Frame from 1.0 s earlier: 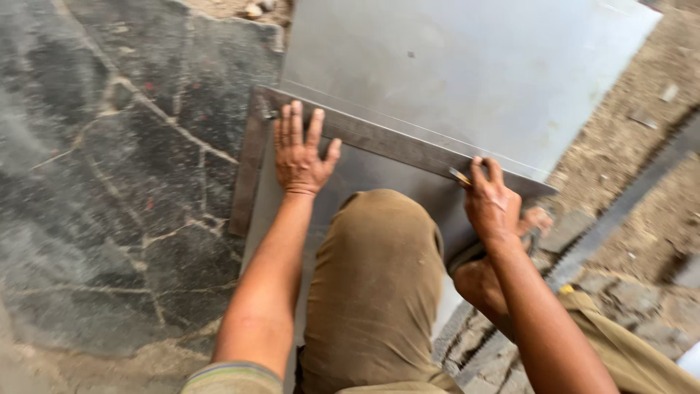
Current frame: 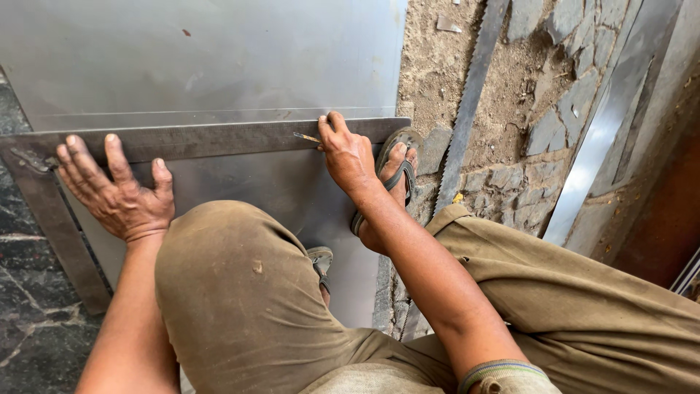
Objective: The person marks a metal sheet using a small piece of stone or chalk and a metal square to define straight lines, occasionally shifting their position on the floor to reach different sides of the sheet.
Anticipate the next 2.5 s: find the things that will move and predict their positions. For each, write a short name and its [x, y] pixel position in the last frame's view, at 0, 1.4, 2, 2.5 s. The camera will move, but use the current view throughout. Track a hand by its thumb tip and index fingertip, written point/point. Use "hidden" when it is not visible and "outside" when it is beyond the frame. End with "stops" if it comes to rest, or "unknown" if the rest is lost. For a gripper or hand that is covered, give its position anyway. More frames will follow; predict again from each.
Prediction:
L-shaped metal square: [186, 142] [163, 148] [174, 150] [166, 149]
small yellow and black marking tool: [311, 139] [80, 115] [295, 125] hidden
right hand: [323, 144]/[323, 117] [98, 121]/[71, 101] [340, 125]/[306, 118] [345, 132]/[331, 115]

